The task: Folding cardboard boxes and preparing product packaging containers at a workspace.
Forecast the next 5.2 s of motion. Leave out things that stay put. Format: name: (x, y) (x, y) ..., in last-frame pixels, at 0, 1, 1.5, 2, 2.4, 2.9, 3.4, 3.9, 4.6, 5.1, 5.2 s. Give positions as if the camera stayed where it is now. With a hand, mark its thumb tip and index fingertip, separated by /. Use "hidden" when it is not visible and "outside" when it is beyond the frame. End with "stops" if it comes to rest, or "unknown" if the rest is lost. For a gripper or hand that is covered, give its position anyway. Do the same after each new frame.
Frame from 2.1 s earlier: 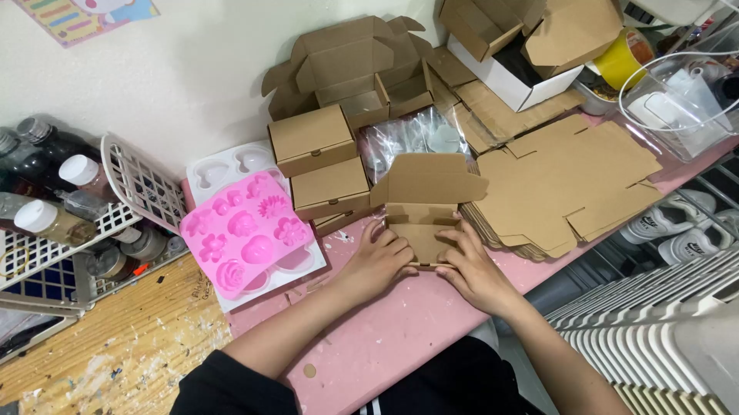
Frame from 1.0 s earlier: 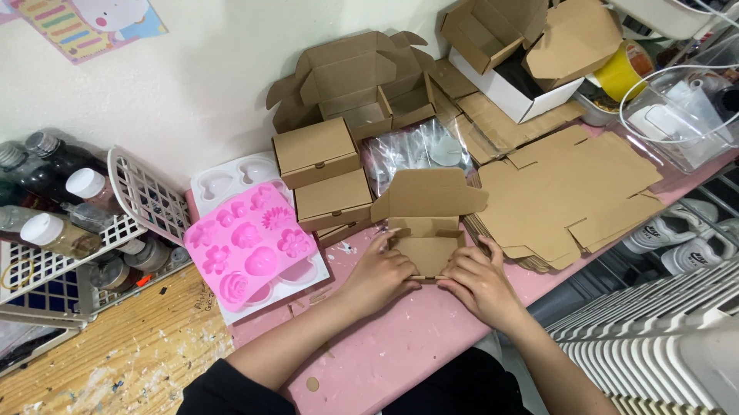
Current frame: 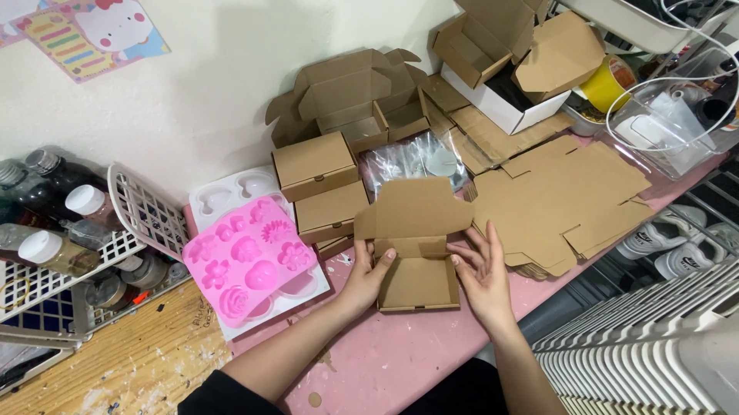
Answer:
small brown cardboard mailer box: (417, 261) (418, 264) (413, 265) (423, 258) (429, 259) (427, 255) (427, 252) (429, 251) (425, 250) stops
left hand: (392, 251)/(370, 221) (385, 257)/(385, 235) (379, 249)/(382, 229) (423, 290)/(376, 221) (416, 301)/(385, 219) (411, 288)/(380, 225) (414, 284)/(382, 223) (409, 278)/(389, 221) (409, 279)/(386, 220) (397, 279)/(394, 244) (397, 281)/(397, 246)
right hand: (458, 261)/(491, 221) (453, 253)/(458, 252) (439, 264)/(446, 254) (452, 265)/(471, 249) (451, 259)/(457, 248) (457, 249)/(461, 246) (464, 241)/(461, 246) (468, 243)/(465, 216) (465, 242)/(460, 219) (465, 267)/(456, 247) (462, 274)/(454, 250)

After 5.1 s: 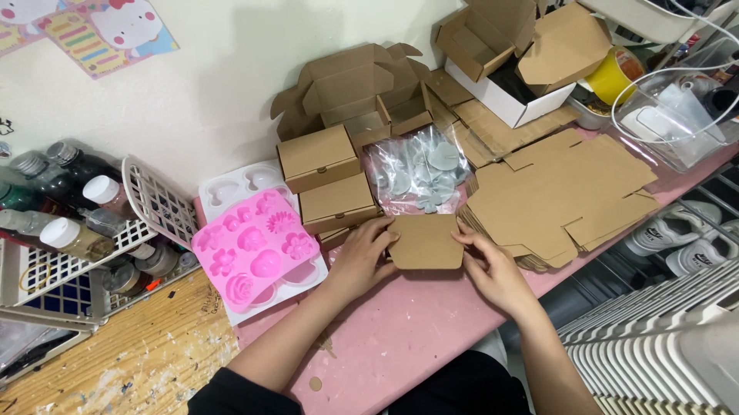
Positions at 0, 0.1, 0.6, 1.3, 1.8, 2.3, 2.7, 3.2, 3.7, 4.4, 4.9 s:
small brown cardboard mailer box: (426, 243) (425, 245) (423, 246) (425, 246) (425, 253) (424, 253) (427, 249) (425, 248) (425, 250) (421, 280) (423, 282)
left hand: (398, 268)/(394, 234) (397, 271)/(397, 235) (384, 250)/(401, 227) (385, 248)/(397, 226) (391, 248)/(403, 230) (414, 274)/(403, 226) (418, 273)/(401, 224) (416, 276)/(416, 233) (411, 283)/(418, 235) (415, 312)/(398, 254) (411, 315)/(389, 266)
right hand: (464, 257)/(456, 237) (461, 264)/(453, 240) (437, 277)/(434, 231) (439, 280)/(429, 223) (447, 258)/(409, 247) (436, 260)/(408, 245) (434, 275)/(430, 237) (440, 270)/(427, 247) (437, 282)/(430, 245) (431, 318)/(437, 244) (433, 321)/(437, 243)

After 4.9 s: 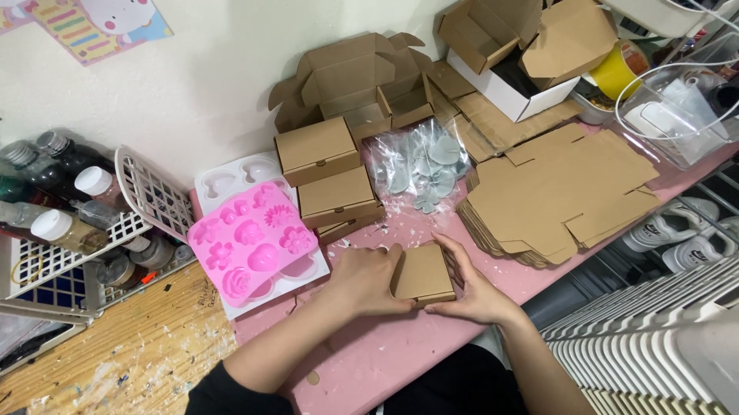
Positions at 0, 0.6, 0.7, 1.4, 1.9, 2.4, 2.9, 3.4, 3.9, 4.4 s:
small brown cardboard mailer box: (421, 274) (408, 282) (407, 279) (385, 262) (379, 265) (388, 261) (424, 255) (414, 255) (412, 260) (414, 262)
gray molded piece in a clear bag: hidden hidden hidden hidden (440, 181) (456, 183) (460, 219) (428, 252) (407, 271) (424, 274)
left hand: (408, 307)/(387, 259) (394, 252)/(385, 252) (387, 248)/(381, 243) (334, 235)/(343, 216) (330, 235)/(341, 217) (342, 228)/(352, 211) (385, 217)/(384, 193) (374, 223)/(383, 205) (378, 223)/(391, 205) (395, 265)/(337, 216)
right hand: (431, 314)/(436, 235) (428, 314)/(429, 233) (427, 311)/(427, 229) (422, 297)/(415, 225) (428, 218)/(433, 178) (467, 191)/(465, 169) (481, 234)/(482, 214) (446, 264)/(436, 257) (432, 306)/(423, 280) (437, 259)/(460, 204)

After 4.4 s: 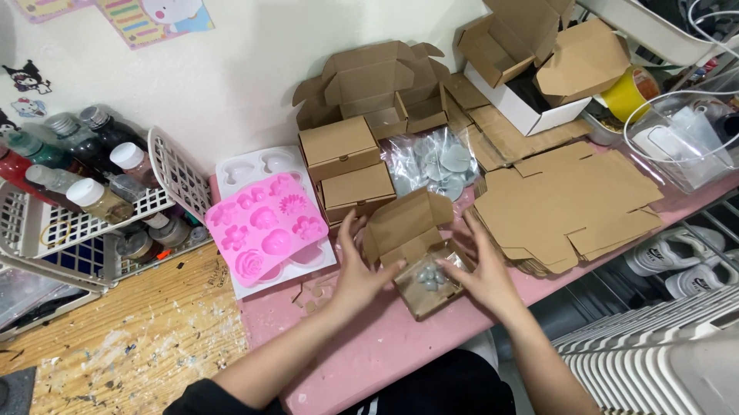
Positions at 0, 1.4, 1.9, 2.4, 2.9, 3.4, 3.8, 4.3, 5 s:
small brown cardboard mailer box: (421, 263) (428, 253) (429, 256) (426, 252) (425, 256) (431, 261) (422, 231) (354, 177) (347, 172)
left hand: (403, 264)/(351, 212) (419, 280)/(381, 228) (410, 291)/(402, 236) (410, 279)/(404, 240) (405, 295)/(416, 251) (388, 233)/(391, 196) (354, 223)/(355, 190) (346, 226)/(350, 186) (429, 271)/(430, 249)
right hand: (444, 263)/(471, 212) (452, 248)/(460, 227) (448, 285)/(458, 237) (443, 274)/(444, 241) (444, 291)/(431, 260) (442, 295)/(442, 246) (434, 270)/(440, 215) (372, 207)/(369, 166) (498, 235)/(516, 208)

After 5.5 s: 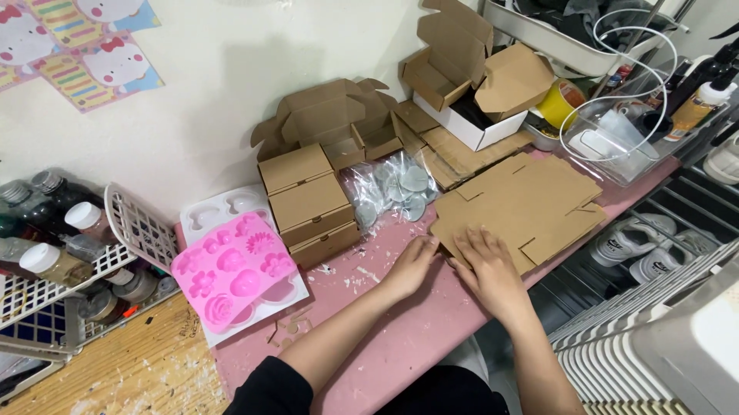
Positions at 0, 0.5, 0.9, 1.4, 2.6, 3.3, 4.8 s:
flat cardboard box blank: (518, 211) (462, 206) (409, 245) (413, 243) (391, 256) (404, 280) (400, 211)
left hand: (433, 239)/(436, 242) (382, 226)/(388, 224) (333, 239)/(342, 240) (331, 242)/(342, 245) (312, 247)/(318, 238) (303, 244)/(318, 235) (365, 234)/(370, 230)
right hand: (456, 269)/(459, 238) (487, 268)/(519, 242) (492, 258)/(509, 222) (482, 249)/(484, 246) (471, 287)/(470, 267) (508, 292)/(491, 284) (411, 297)/(399, 268)

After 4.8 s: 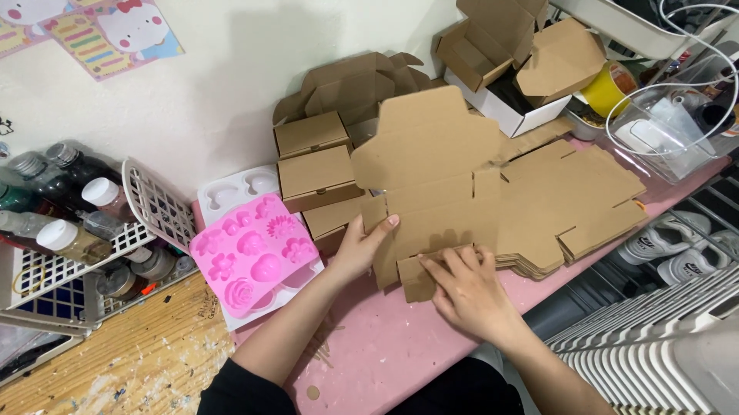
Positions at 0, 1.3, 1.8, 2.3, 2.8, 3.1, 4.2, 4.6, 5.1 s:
flat cardboard box blank: (432, 196) (426, 204) (416, 190) (430, 205) (407, 192) (403, 183) (386, 180) (391, 184) (409, 183)
small cardboard disc: hidden (439, 294) (441, 280) (448, 297) (442, 276) (447, 264) (383, 312) (359, 330) (359, 330)
left hand: (393, 219)/(396, 214) (381, 213)/(380, 205) (368, 206)/(370, 197) (382, 216)/(378, 208) (362, 209)/(366, 198) (366, 210)/(363, 201) (350, 202)/(345, 195) (351, 203)/(351, 195) (388, 237)/(388, 244)
right hand: (440, 287)/(428, 257) (469, 275)/(472, 261) (411, 319)/(409, 281) (403, 307)/(402, 289) (401, 317)/(405, 288) (455, 272)/(450, 260) (399, 307)/(387, 300) (405, 322)/(422, 277) (479, 252)/(472, 237)

